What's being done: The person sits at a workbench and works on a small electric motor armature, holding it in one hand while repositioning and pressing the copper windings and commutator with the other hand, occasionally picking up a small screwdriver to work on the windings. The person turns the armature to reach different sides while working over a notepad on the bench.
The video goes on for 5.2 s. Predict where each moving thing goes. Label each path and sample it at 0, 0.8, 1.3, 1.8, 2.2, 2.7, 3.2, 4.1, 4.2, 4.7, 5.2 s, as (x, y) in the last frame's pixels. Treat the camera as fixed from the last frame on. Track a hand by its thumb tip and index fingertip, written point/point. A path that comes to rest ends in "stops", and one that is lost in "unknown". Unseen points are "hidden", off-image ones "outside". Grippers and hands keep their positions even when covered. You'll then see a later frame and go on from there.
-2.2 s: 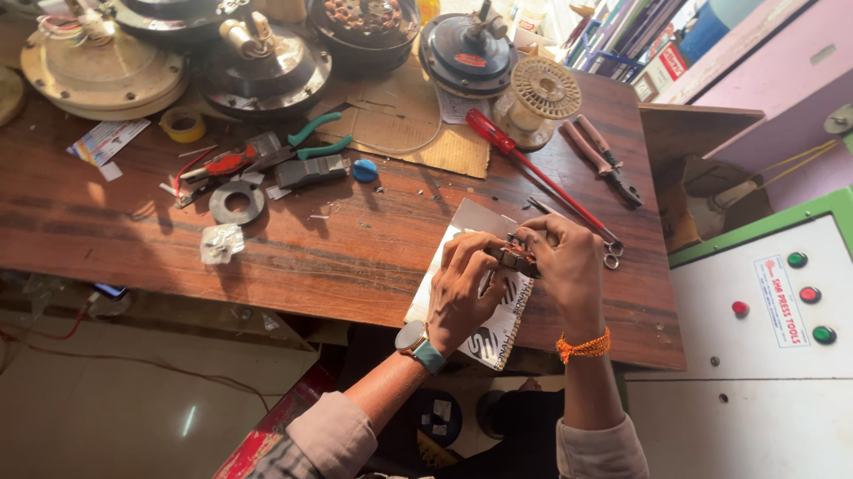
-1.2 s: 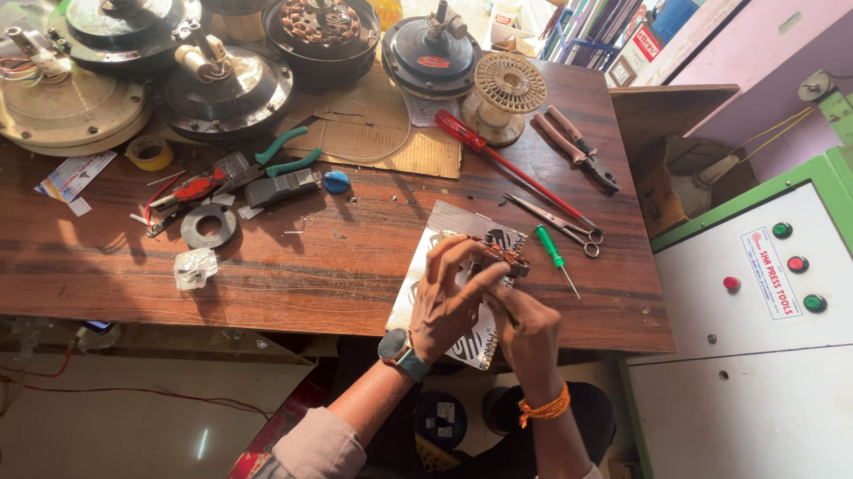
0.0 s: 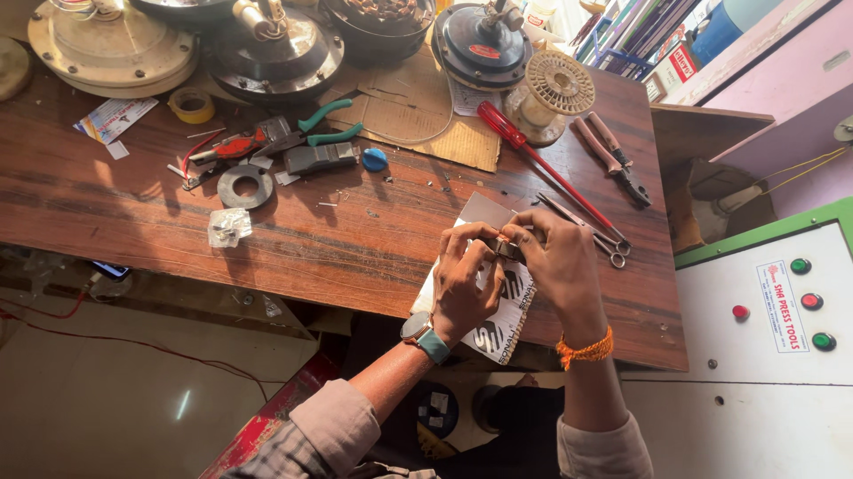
small copper-wound motor armature: (505, 247) (533, 260) (534, 260) (519, 256) (509, 250) (531, 257) (532, 258) (534, 260) (521, 256) (516, 252) (531, 259)
left hand: (498, 263)/(492, 258) (503, 271)/(547, 249) (519, 290)/(547, 279) (517, 275)/(507, 271) (503, 265)/(498, 262) (528, 287)/(537, 249) (525, 288)/(533, 257) (524, 280)/(513, 280) (516, 272)/(507, 271) (509, 268)/(503, 264) (521, 276)/(520, 267)
right hand: (511, 229)/(512, 223) (555, 286)/(560, 275) (522, 304)/(521, 292) (531, 271)/(535, 265) (520, 235)/(525, 225) (571, 264)/(571, 260) (530, 293)/(529, 278) (533, 292)/(536, 284) (531, 272)/(537, 263) (526, 240)/(528, 232) (539, 235)/(539, 232)

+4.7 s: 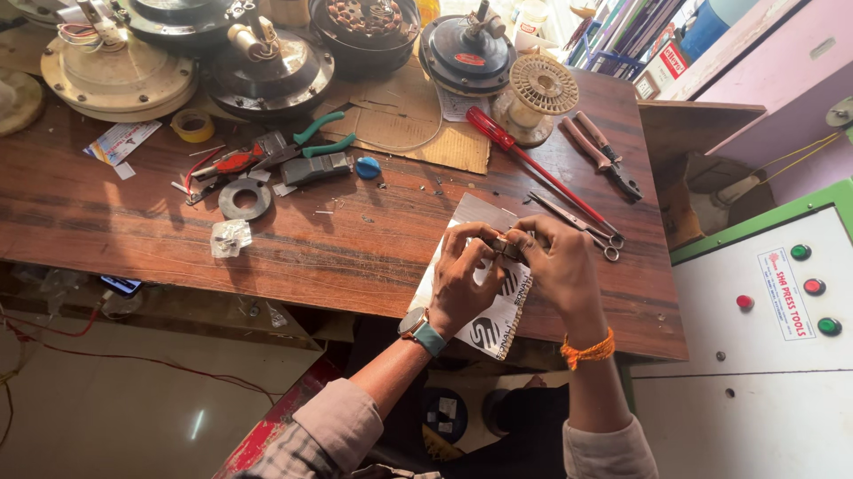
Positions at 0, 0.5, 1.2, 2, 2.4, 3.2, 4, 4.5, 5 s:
small copper-wound motor armature: (504, 246) (519, 252) (520, 255) (524, 255) (521, 254) (518, 252) (528, 257) stops
left hand: (499, 262)/(492, 259) (511, 269)/(508, 260) (522, 278)/(517, 237) (515, 281)/(531, 274) (514, 271)/(502, 273) (507, 263)/(510, 259) (521, 273)/(536, 246) (526, 279)/(529, 242) (516, 287)/(525, 286)
right hand: (513, 234)/(515, 227) (525, 229)/(526, 226) (546, 264)/(546, 254) (517, 293)/(522, 280) (528, 296)/(531, 286) (526, 228)/(527, 222) (571, 238)/(570, 232) (541, 292)/(539, 275) (516, 308)/(518, 293)

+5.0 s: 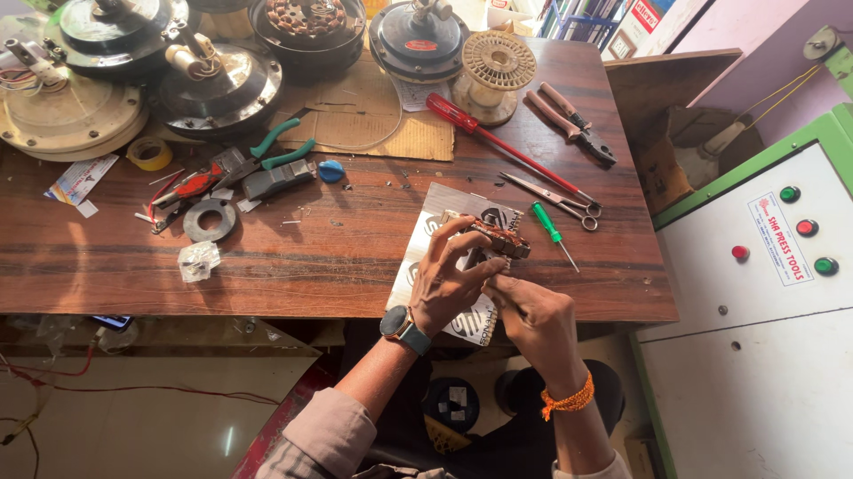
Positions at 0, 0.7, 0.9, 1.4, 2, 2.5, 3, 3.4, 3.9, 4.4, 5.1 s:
small copper-wound motor armature: (497, 238) (478, 232) (485, 232) (498, 240) (499, 239) (501, 242) (495, 236) (475, 232) (496, 236) (495, 238) (501, 241)
left hand: (492, 270)/(499, 268) (478, 248)/(468, 244) (477, 246)/(467, 245) (478, 253)/(506, 231) (487, 261)/(512, 255) (486, 269)/(518, 265) (487, 256)/(479, 257) (477, 246)/(468, 245) (485, 258)/(489, 224) (497, 259)/(492, 222) (492, 273)/(500, 271)
right hand: (489, 291)/(488, 275) (484, 216)/(488, 206) (491, 209)/(494, 203) (535, 246)/(534, 237) (503, 275)/(500, 262) (499, 291)/(495, 277) (503, 292)/(504, 280) (490, 225)/(491, 215) (509, 208)/(510, 203) (507, 260)/(507, 249) (498, 293)/(498, 285)

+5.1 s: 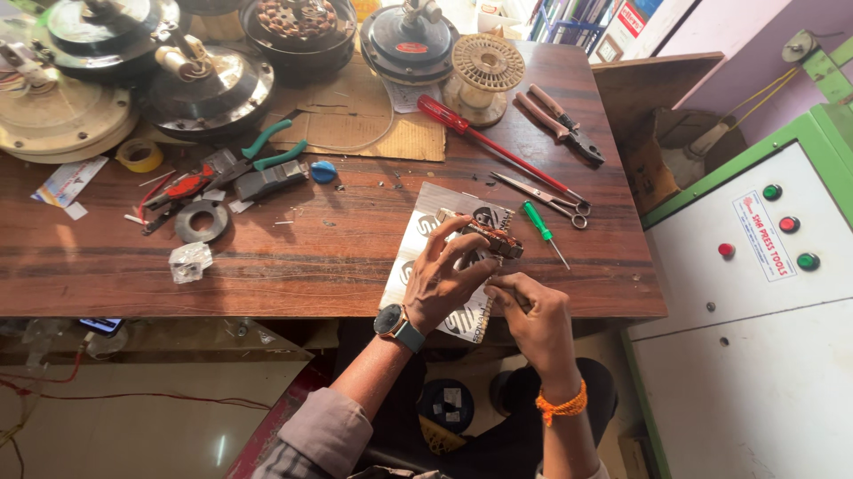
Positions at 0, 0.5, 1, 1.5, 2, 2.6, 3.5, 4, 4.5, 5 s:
small copper-wound motor armature: (492, 238) (470, 230) (486, 234) (479, 234) (484, 234) (465, 234) (482, 237) (484, 233) (490, 239) (467, 233)
left hand: (483, 270)/(491, 268) (466, 246)/(456, 243) (479, 247)/(478, 230) (486, 258)/(474, 221) (485, 263)/(487, 246) (464, 247)/(457, 246) (486, 252)/(491, 224) (466, 246)/(480, 221) (480, 270)/(500, 262) (470, 248)/(462, 249)
right hand: (489, 289)/(489, 282) (483, 218)/(486, 220) (508, 205)/(509, 205) (516, 249)/(517, 242) (470, 282)/(471, 274) (476, 232)/(480, 229) (518, 243)/(518, 238) (494, 255)/(493, 239) (478, 282)/(477, 276) (479, 233)/(484, 224)

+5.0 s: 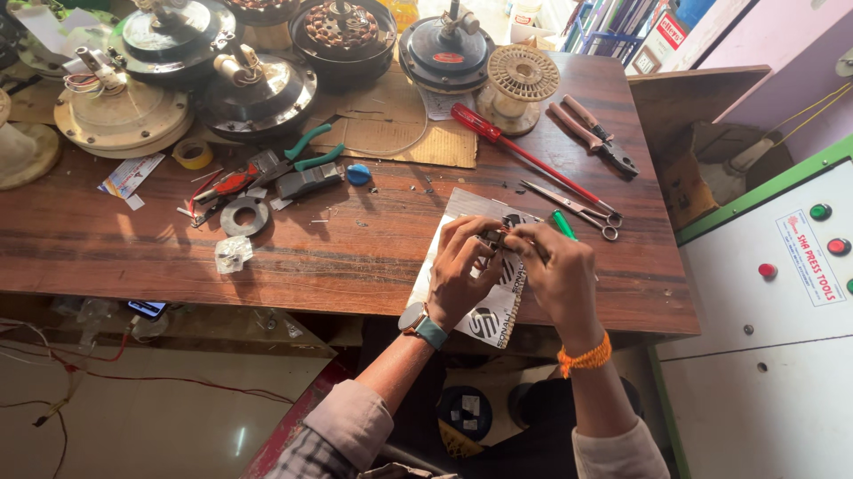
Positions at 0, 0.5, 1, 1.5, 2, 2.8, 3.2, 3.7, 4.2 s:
small copper-wound motor armature: (496, 238) (506, 235) (517, 243) (517, 244) (516, 243) (505, 235) (519, 243) stops
left hand: (499, 254)/(491, 254) (494, 247)/(486, 244) (494, 256)/(528, 233) (502, 266)/(532, 259) (509, 260)/(501, 259) (494, 245)/(486, 245) (494, 255)/(530, 232) (493, 256)/(524, 234) (501, 270)/(527, 271)
right hand: (509, 239)/(514, 231) (515, 219)/(517, 211) (544, 261)/(540, 252) (516, 281)/(512, 268) (522, 279)/(523, 271) (515, 216)/(518, 211) (545, 244)/(546, 238) (524, 270)/(526, 257) (520, 288)/(518, 274)

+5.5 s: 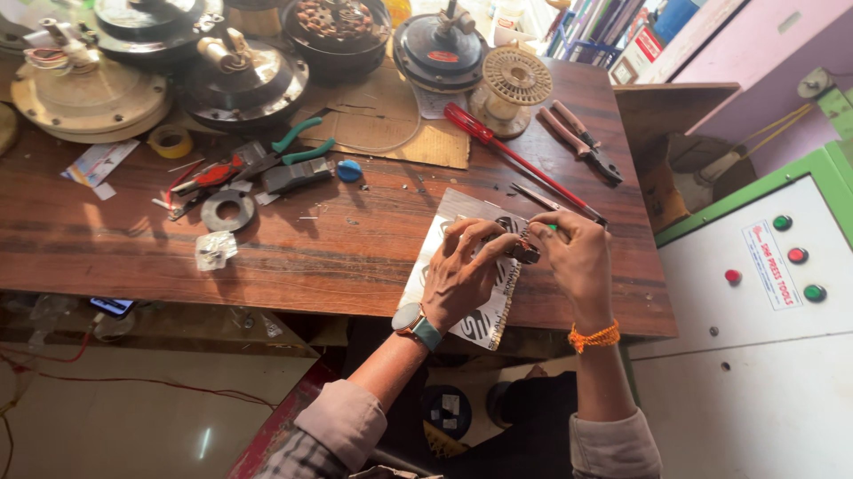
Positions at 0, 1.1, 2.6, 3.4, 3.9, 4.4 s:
small copper-wound motor armature: (513, 246) (514, 252) (517, 253) (514, 253) (496, 240) (516, 248)
left hand: (491, 261)/(512, 237) (502, 284)/(514, 278) (487, 261)/(526, 241) (506, 277)/(508, 275) (496, 253)/(486, 252) (507, 260)/(501, 254)
right hand: (534, 223)/(532, 217) (512, 301)/(510, 284) (540, 279)/(540, 266) (522, 302)/(518, 288) (506, 229)/(508, 221) (528, 213)/(528, 209)

